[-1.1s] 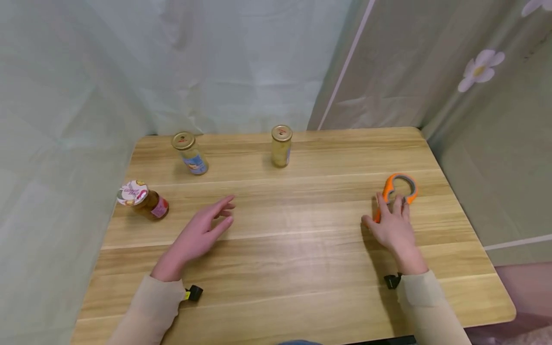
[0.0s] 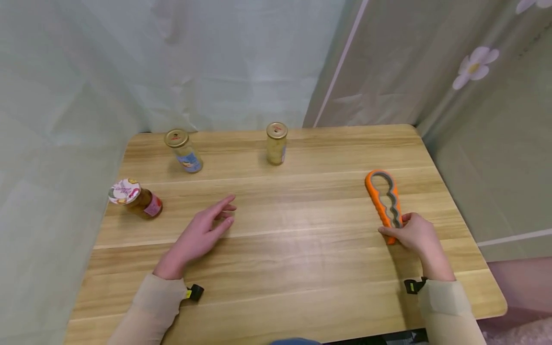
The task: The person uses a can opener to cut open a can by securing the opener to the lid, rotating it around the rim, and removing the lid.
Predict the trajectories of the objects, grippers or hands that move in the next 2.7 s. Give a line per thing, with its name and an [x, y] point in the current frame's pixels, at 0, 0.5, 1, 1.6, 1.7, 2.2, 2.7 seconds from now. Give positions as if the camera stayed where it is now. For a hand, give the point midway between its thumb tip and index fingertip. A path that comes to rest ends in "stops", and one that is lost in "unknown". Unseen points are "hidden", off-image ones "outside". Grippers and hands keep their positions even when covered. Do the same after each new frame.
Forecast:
left hand: [224, 208] [228, 208] [236, 200] [247, 181] [249, 180] [253, 159] [261, 149]
right hand: [383, 226] [389, 231] [391, 225] [393, 228] [394, 220] stops

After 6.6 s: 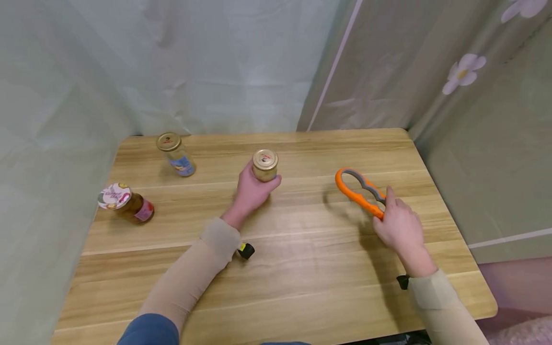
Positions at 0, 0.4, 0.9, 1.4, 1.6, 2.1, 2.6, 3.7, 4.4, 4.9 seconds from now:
orange and gray jar opener: [363, 194] [347, 182] [312, 180] [295, 187] [292, 187] [287, 186] [286, 185] [287, 187] [286, 187] [287, 192]
slim glass jar of pale yellow food: [265, 172] [275, 192] [286, 198] [291, 199] [291, 200] [290, 198] [289, 199] [290, 201] [288, 201] [288, 206]
small gold metal jar lid: [265, 159] [277, 181] [289, 188] [295, 190] [294, 190] [294, 188] [292, 187] [293, 190] [291, 190] [292, 195]
left hand: [266, 168] [277, 190] [286, 199] [292, 200] [291, 200] [291, 199] [291, 197] [290, 201] [287, 203] [290, 208]
right hand: [377, 201] [365, 187] [329, 182] [313, 185] [311, 185] [305, 186] [304, 186] [312, 202] [312, 204] [317, 207]

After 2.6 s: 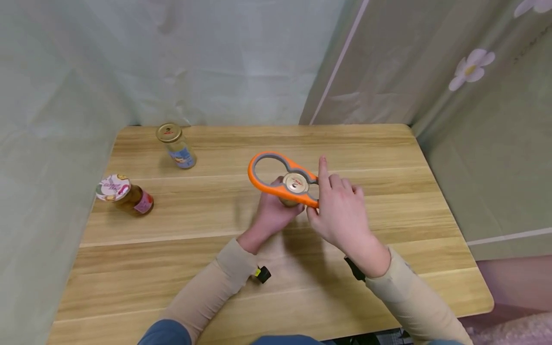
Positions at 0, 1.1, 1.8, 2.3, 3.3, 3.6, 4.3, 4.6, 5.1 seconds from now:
orange and gray jar opener: [290, 180] [291, 182] [290, 183] [290, 188] [293, 193] [293, 197] [293, 192] stops
slim glass jar of pale yellow food: [292, 195] [293, 197] [291, 197] [291, 202] stops
small gold metal jar lid: [296, 183] [297, 186] [295, 186] [296, 191] [299, 195] [300, 198] [299, 194] stops
left hand: [294, 193] [293, 197] [290, 199] [293, 204] [299, 209] [300, 208] [296, 208] stops
right hand: [308, 182] [316, 199] [316, 200] [320, 204] [325, 202] [325, 202] [314, 191] stops

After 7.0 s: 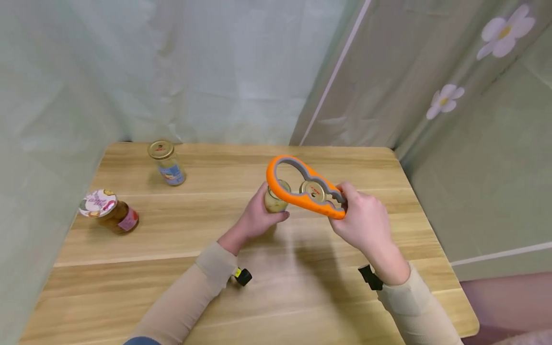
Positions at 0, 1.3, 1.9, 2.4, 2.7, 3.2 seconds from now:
slim glass jar of pale yellow food: [277, 197] [276, 176] [277, 172] [277, 164] [279, 161] [280, 158]
left hand: [277, 201] [275, 177] [275, 173] [273, 165] [273, 162] [272, 159]

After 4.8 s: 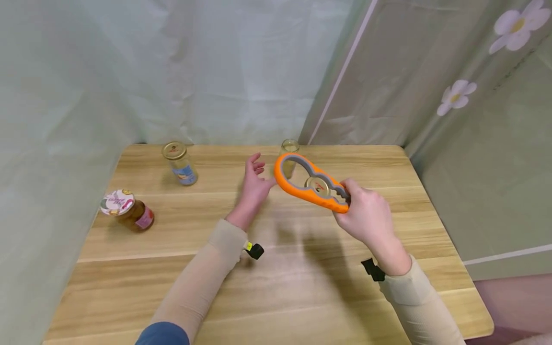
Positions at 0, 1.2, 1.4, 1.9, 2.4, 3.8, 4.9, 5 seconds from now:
orange and gray jar opener: [314, 183] [296, 204] [295, 205] [294, 207] [293, 208] [309, 192] [319, 189] [319, 190]
small gold metal jar lid: [317, 187] [301, 204] [300, 206] [300, 207] [298, 209] [295, 197] [284, 198] [283, 198]
left hand: [262, 165] [286, 200] [286, 200] [288, 201] [288, 201] [287, 201] [277, 189] [277, 189]
right hand: [331, 198] [314, 206] [314, 207] [315, 207] [310, 205] [328, 191] [339, 192] [339, 192]

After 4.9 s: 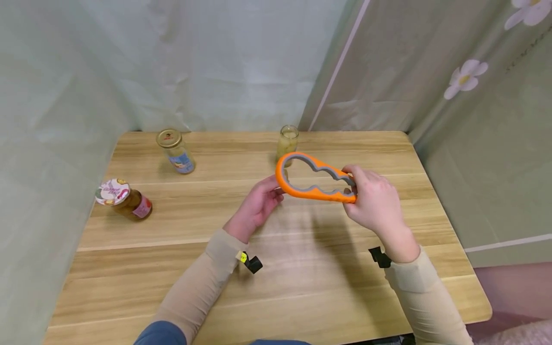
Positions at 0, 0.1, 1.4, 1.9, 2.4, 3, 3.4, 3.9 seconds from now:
orange and gray jar opener: [318, 179] [318, 180] [314, 185] stops
small gold metal jar lid: [282, 188] [281, 188] [287, 179] stops

